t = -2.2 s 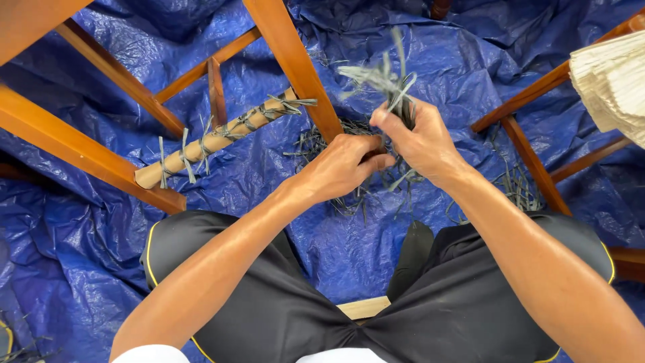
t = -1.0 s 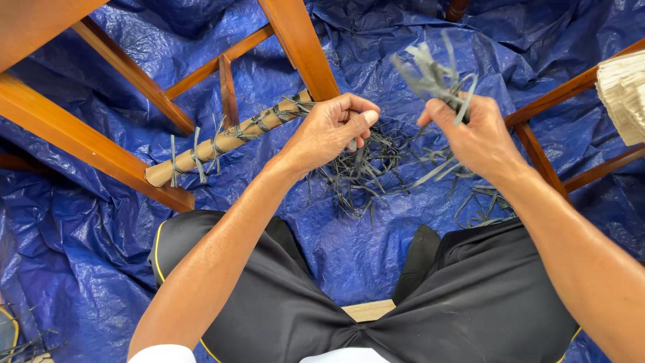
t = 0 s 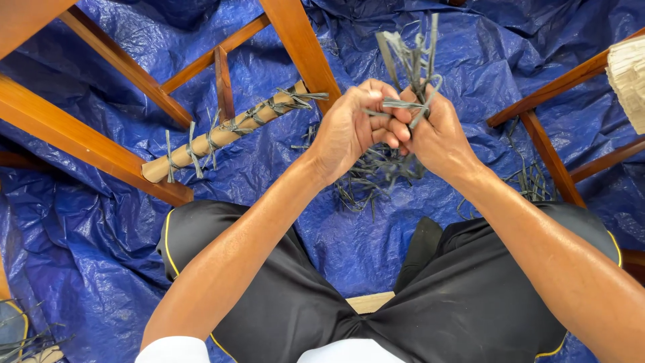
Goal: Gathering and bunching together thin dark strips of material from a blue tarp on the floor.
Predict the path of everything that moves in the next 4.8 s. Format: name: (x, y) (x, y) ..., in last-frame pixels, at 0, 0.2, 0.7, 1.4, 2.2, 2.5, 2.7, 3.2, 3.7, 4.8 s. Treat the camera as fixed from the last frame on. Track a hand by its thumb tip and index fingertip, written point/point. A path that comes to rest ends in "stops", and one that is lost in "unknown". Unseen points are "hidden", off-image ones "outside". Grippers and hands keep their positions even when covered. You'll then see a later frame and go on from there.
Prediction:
bunch of thin dark gray-green strips: (417, 93) (416, 97) (413, 104) (445, 86) (482, 90) (448, 95) (439, 96) (434, 92) (504, 80) (471, 92)
left hand: (373, 90)/(393, 100) (344, 65)/(376, 74) (381, 84)/(382, 60) (365, 189)/(365, 189) (383, 110)/(389, 84) (384, 99)/(390, 91) (379, 94)/(387, 90) (403, 108)/(409, 129) (346, 198)/(355, 191) (380, 94)/(389, 89)
right hand: (405, 101)/(401, 107) (401, 100)/(397, 111) (394, 111)/(399, 135) (426, 87)/(427, 106) (458, 76)/(479, 102) (420, 87)/(420, 102) (411, 91)/(409, 104) (408, 96)/(405, 98) (495, 51)/(481, 86) (439, 84)/(454, 98)

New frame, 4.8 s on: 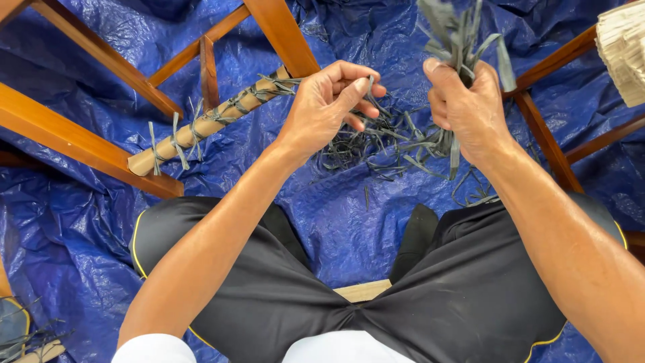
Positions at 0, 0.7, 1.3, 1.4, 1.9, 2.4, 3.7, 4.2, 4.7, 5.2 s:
bunch of thin dark gray-green strips: (462, 75) (422, 92) (497, 55) (512, 59) (512, 65) (472, 83) (553, 58) (538, 64) (464, 82) (489, 77)
left hand: (366, 80)/(376, 76) (375, 87)/(376, 111) (395, 129)/(392, 144) (382, 150)/(378, 153) (379, 128)/(380, 122) (406, 102)/(423, 83) (372, 182)/(373, 180) (386, 146)/(383, 143) (387, 106)/(385, 86) (392, 146)/(390, 139)
right hand: (427, 68)/(444, 83) (383, 100)/(383, 78) (476, 39)/(466, 74) (523, 25)/(498, 70) (480, 44)/(498, 58) (461, 61)/(426, 80) (519, 34)/(541, 72) (502, 42)/(528, 73) (447, 69)/(428, 98) (495, 35)/(450, 43)

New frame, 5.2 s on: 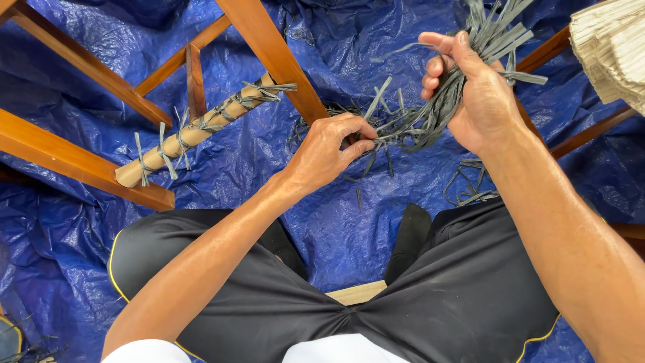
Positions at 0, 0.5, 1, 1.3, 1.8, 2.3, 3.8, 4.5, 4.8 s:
bunch of thin dark gray-green strips: (462, 73) (472, 70) (425, 78) (412, 81) (431, 80) (422, 85) (485, 56) (415, 107) (434, 92)
left hand: (372, 146)/(370, 138) (355, 143)/(356, 132) (361, 121)/(368, 115) (374, 132)/(380, 119) (345, 91)/(342, 78) (357, 103)/(360, 89) (361, 157)/(365, 155) (382, 153)/(383, 139) (378, 179)/(383, 168)
right hand: (464, 31)/(422, 40) (465, 28)/(439, 46) (396, 65)/(388, 79) (382, 87)/(380, 102) (410, 59)/(407, 85) (390, 72)/(378, 88) (469, 33)/(457, 79) (404, 79)/(374, 97) (424, 59)/(397, 65)

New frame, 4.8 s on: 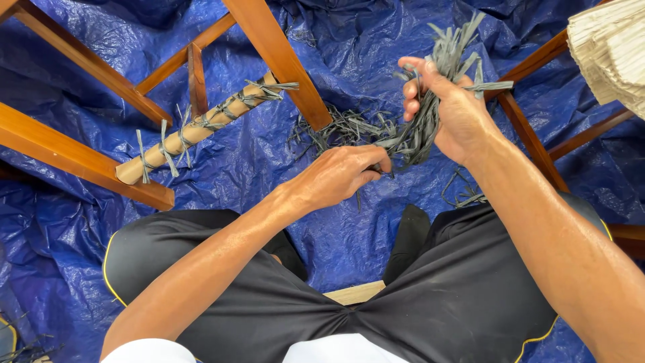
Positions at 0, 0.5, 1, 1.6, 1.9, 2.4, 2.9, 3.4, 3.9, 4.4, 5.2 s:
bunch of thin dark gray-green strips: (435, 93) (479, 61) (411, 88) (475, 70) (474, 73) (468, 73) (460, 75) (435, 94) (462, 77) (422, 101) (528, 66)
left hand: (379, 179)/(384, 168) (340, 156)/(350, 149) (381, 81)/(382, 75) (359, 160)/(357, 151) (334, 182)/(339, 161) (362, 142)/(362, 153) (347, 78)/(373, 88) (372, 98)/(389, 125) (369, 101)/(391, 112) (392, 121)/(396, 135) (369, 157)/(364, 158)
right hand: (427, 60)/(399, 66) (461, 39)/(450, 23) (386, 88)/(388, 81) (457, 43)/(445, 55) (451, 53)/(434, 50) (432, 70)/(438, 53) (434, 65)/(428, 56) (419, 68)/(410, 71) (452, 50)/(438, 48) (393, 92)/(385, 109) (553, 37)/(522, 63)

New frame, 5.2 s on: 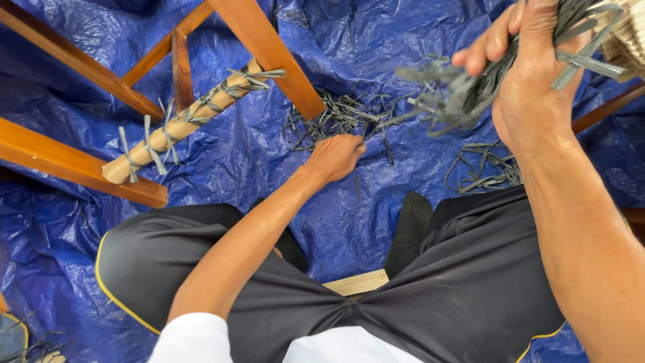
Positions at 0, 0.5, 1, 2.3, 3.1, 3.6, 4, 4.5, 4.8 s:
bunch of thin dark gray-green strips: (520, 48) (590, 37) (580, 19) (424, 70) (441, 63) (395, 83) (409, 79) (578, 38) (614, 49)
left hand: (362, 148)/(357, 150) (360, 123)/(378, 100) (384, 101)/(385, 109) (372, 90)/(371, 98) (342, 77)/(368, 73) (353, 69)/(377, 76) (376, 63)/(406, 70) (393, 122)/(399, 122) (390, 160)/(392, 157)
right hand: (546, 14)/(514, 45) outside/(562, 48) outside/(544, 32) (396, 57)/(397, 79) (419, 36)/(409, 77) (363, 83)/(361, 76) (387, 96)/(392, 100) (543, 20)/(553, 42) (570, 17)/(576, 61)

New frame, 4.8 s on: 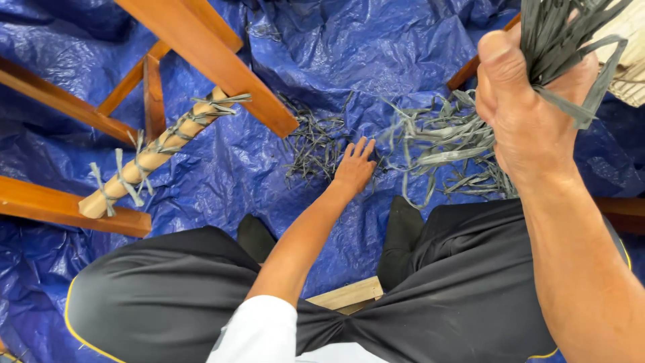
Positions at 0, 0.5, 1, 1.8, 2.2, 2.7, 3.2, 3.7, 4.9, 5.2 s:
bunch of thin dark gray-green strips: (540, 71) (494, 59) (529, 74) (530, 76) (487, 82) (368, 99) (348, 108) (348, 110) (355, 119) (357, 109)
left hand: (367, 170)/(369, 166) (379, 95)/(385, 78) (473, 116)/(486, 91) (381, 189)/(381, 173) (352, 116)/(352, 111) (312, 129)/(317, 121) (323, 147)/(326, 143) (321, 145)/(324, 139) stops
right hand: (492, 41)/(508, 83) (465, 29)/(456, 53) (500, 50)/(506, 60) (498, 64)/(497, 41) (459, 62)/(450, 68) (339, 79)/(331, 95) (310, 120)/(313, 124) (309, 128)/(316, 115) (317, 106)/(315, 126) (319, 105)/(328, 122)

